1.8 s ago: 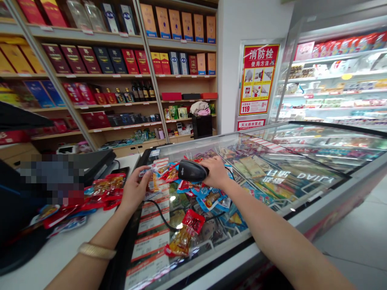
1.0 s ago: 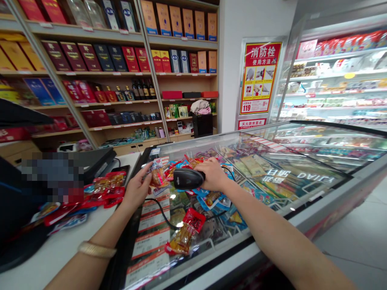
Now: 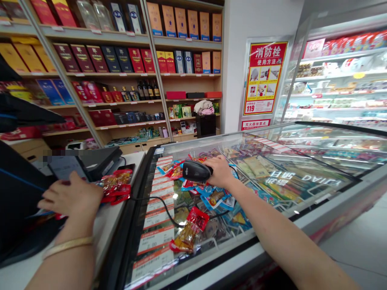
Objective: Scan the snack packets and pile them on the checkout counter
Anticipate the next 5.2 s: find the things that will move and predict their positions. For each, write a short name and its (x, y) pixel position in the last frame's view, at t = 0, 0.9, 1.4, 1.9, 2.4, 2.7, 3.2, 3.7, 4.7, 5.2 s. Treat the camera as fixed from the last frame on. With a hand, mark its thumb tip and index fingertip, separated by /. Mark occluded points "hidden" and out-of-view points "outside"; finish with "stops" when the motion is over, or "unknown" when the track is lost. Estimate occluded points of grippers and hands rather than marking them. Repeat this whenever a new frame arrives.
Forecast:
black barcode scanner: (197, 171) (199, 165) (198, 166) (194, 171) (193, 174) (194, 173) (195, 172) (196, 170) (198, 167) (200, 164)
small red snack packet: (176, 172) (173, 171) (160, 169) (166, 177) (168, 176) (169, 175) (159, 170) hidden hidden hidden
red and yellow snack packet: (190, 230) (190, 230) (190, 230) (190, 230) (190, 230) (190, 230) (190, 230) (190, 230) (190, 205) (168, 169)
left hand: (97, 176)/(85, 169) (165, 184)/(174, 172) (155, 172)/(150, 169) (158, 178)/(158, 170) (163, 175)/(159, 169) (163, 175)/(160, 169) (149, 170)/(146, 164) (124, 176)/(124, 172) (189, 216)/(193, 200) (164, 173)/(169, 163)

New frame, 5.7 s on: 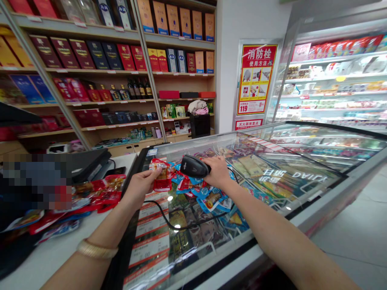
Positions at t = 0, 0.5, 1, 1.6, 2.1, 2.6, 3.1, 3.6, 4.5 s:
black barcode scanner: (195, 167) (191, 171) (188, 173) (191, 171) (194, 167) (196, 164) (195, 165) (196, 165) (186, 185)
red and yellow snack packet: (160, 175) (157, 170) (160, 171) (147, 168) (121, 179) (92, 191) stops
blue snack packet: (158, 171) (158, 171) (158, 171) (158, 171) (158, 171) (158, 171) (158, 171) (147, 177) (150, 204)
left hand: (164, 168)/(162, 177) (162, 173)/(158, 174) (166, 173)/(161, 173) (149, 168)/(147, 168) unknown
right hand: (200, 174)/(198, 167) (194, 178)/(194, 170) (190, 184)/(190, 172) (193, 180)/(192, 170) (199, 175)/(197, 168) (199, 172)/(199, 165) (200, 173)/(198, 166) (199, 173)/(199, 166) (194, 189)/(189, 181)

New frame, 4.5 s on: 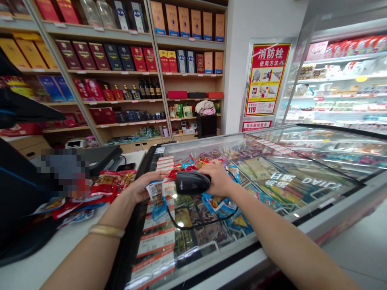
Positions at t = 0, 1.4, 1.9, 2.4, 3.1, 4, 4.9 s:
black barcode scanner: (192, 183) (194, 179) (201, 167) (208, 160) (209, 158) (201, 164) (198, 165)
blue snack packet: (157, 199) (151, 165) hidden hidden (44, 202) stops
blue snack packet: hidden hidden hidden (199, 177) (201, 179) (168, 166) (170, 164)
left hand: (166, 180)/(168, 174) (142, 159)/(142, 157) unknown
right hand: (199, 188)/(195, 180) (201, 184)/(196, 176) (207, 173)/(204, 166) (211, 168)/(211, 162) (212, 166)/(212, 159) (203, 171)/(204, 164) (201, 173)/(201, 168)

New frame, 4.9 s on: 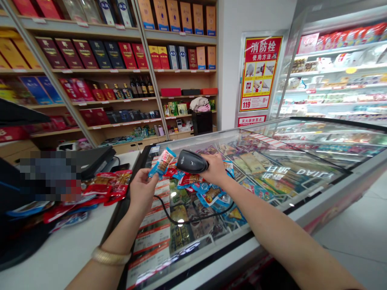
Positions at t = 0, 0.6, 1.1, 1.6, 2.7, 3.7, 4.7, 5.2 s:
black barcode scanner: (192, 162) (194, 160) (195, 158) (198, 156) (194, 163) (190, 169) (192, 167) (194, 162)
blue snack packet: (163, 163) (111, 163) (89, 183) stops
red snack packet: hidden (180, 171) (180, 171) (186, 169) (164, 170) (161, 170) (49, 192) (43, 208)
left hand: (160, 174)/(152, 173) (112, 173)/(104, 174) (90, 187)/(88, 185) (184, 176)/(185, 166) (154, 167)/(153, 174) (152, 169)/(154, 175) (61, 191)/(58, 190) (86, 176)/(72, 163)
right hand: (195, 170)/(195, 165) (197, 167)/(199, 164) (197, 166)/(198, 161) (198, 164)/(201, 159) (198, 169)/(198, 162) (196, 176)/(195, 169) (198, 173)/(196, 167) (199, 168)/(198, 163)

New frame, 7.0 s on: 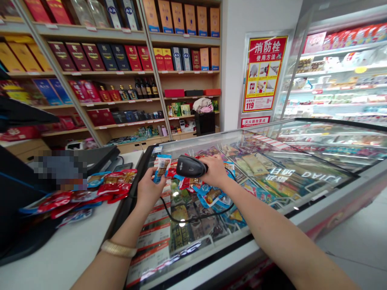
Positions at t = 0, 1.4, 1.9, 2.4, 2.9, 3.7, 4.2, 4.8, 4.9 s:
black barcode scanner: (191, 167) (196, 160) (195, 160) (197, 159) (185, 175) (191, 166) (197, 157) stops
red snack packet: (190, 184) (190, 184) (193, 178) (144, 166) (148, 178) hidden hidden hidden hidden
left hand: (164, 177)/(161, 173) (115, 173)/(110, 160) (182, 188)/(189, 182) (149, 175)/(148, 171) (158, 179)/(157, 175) unknown
right hand: (195, 175)/(194, 166) (198, 168)/(199, 161) (198, 168)/(199, 161) (199, 167)/(200, 161) (191, 182)/(188, 174) (193, 174)/(192, 165) (199, 166)/(201, 161) stops

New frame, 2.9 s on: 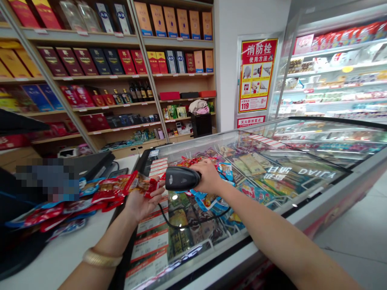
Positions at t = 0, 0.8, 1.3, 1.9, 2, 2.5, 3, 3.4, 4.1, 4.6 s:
black barcode scanner: (182, 179) (188, 169) (194, 160) (195, 159) (195, 159) (198, 157) (192, 167) (191, 170) (191, 169) (194, 164)
red snack packet: (173, 172) (173, 172) (173, 172) (175, 171) (173, 172) (173, 170) (158, 172) (158, 172) (94, 177) hidden
right hand: (189, 185)/(186, 177) (191, 177)/(190, 168) (196, 168)/(198, 163) (197, 168)/(198, 162) (196, 168)/(198, 162) (199, 165)/(200, 160) (198, 173)/(196, 166) (197, 177)/(195, 169) (197, 175)/(196, 169) (198, 171)/(197, 164)

